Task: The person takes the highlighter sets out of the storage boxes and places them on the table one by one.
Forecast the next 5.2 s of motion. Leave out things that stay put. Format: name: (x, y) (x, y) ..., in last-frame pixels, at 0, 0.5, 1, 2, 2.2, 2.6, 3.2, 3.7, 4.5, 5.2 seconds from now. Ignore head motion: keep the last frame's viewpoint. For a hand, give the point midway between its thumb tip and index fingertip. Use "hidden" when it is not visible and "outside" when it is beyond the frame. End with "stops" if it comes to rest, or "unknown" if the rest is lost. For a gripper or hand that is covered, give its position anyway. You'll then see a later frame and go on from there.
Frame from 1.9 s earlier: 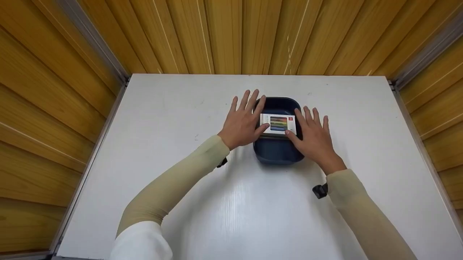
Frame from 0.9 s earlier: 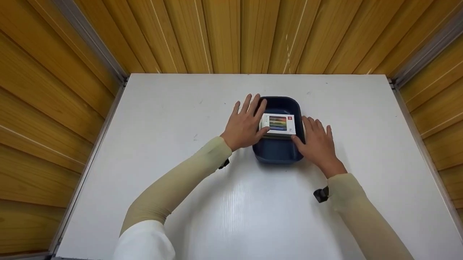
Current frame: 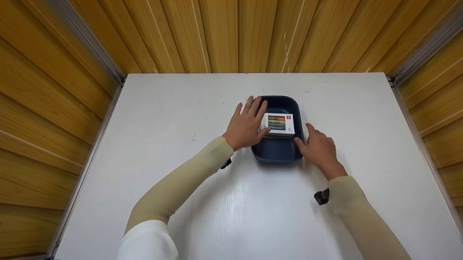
right hand: (306, 134) (304, 137) (304, 144) (302, 147) stops

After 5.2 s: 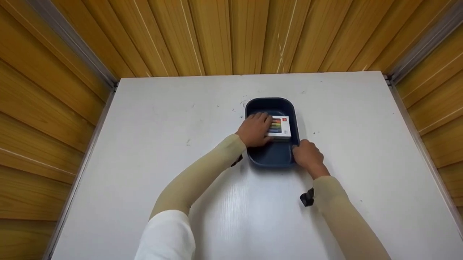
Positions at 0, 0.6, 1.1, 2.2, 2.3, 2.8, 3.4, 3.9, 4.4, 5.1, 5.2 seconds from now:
white highlighter box: (273, 126) (271, 124) (269, 119) (259, 116) (259, 115) (256, 114) (253, 114) (248, 112) (242, 112) (236, 109) (235, 109)
left hand: (276, 130) (274, 127) (272, 123) (263, 120) unknown

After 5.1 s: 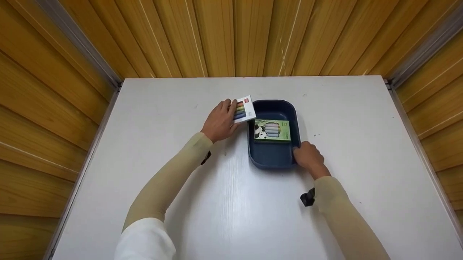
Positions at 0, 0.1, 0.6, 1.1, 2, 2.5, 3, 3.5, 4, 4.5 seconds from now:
white highlighter box: (239, 110) (237, 110) (231, 109) (228, 113) (231, 117) stops
left hand: (242, 114) (241, 114) (234, 113) (231, 116) (235, 120) (236, 121) (236, 120) (246, 115) (263, 119) (270, 127)

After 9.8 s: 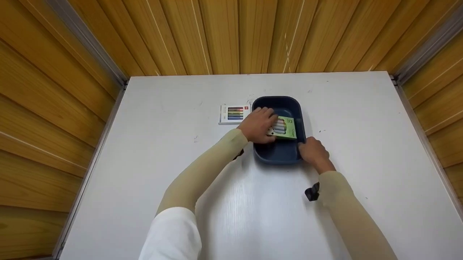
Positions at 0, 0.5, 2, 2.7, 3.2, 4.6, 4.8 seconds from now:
green highlighter box: (278, 126) (278, 125) (276, 125) (271, 125) (268, 123) (262, 122) (260, 121)
left hand: (280, 131) (280, 130) (277, 130) (274, 128) (272, 127) (264, 126) (262, 125)

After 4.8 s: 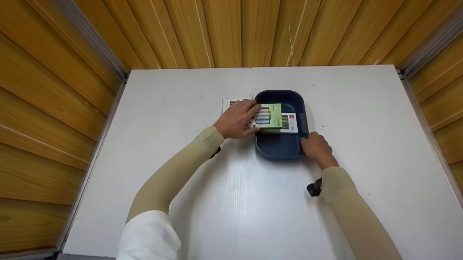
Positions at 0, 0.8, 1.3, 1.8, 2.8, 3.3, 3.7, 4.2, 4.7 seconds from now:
green highlighter box: (263, 116) (254, 115) (251, 115) (248, 116) (243, 117) (240, 118) (237, 119) (235, 123) (237, 127)
left hand: (264, 120) (257, 119) (254, 118) (251, 118) (246, 120) (242, 122) (239, 123) (237, 126) (237, 131)

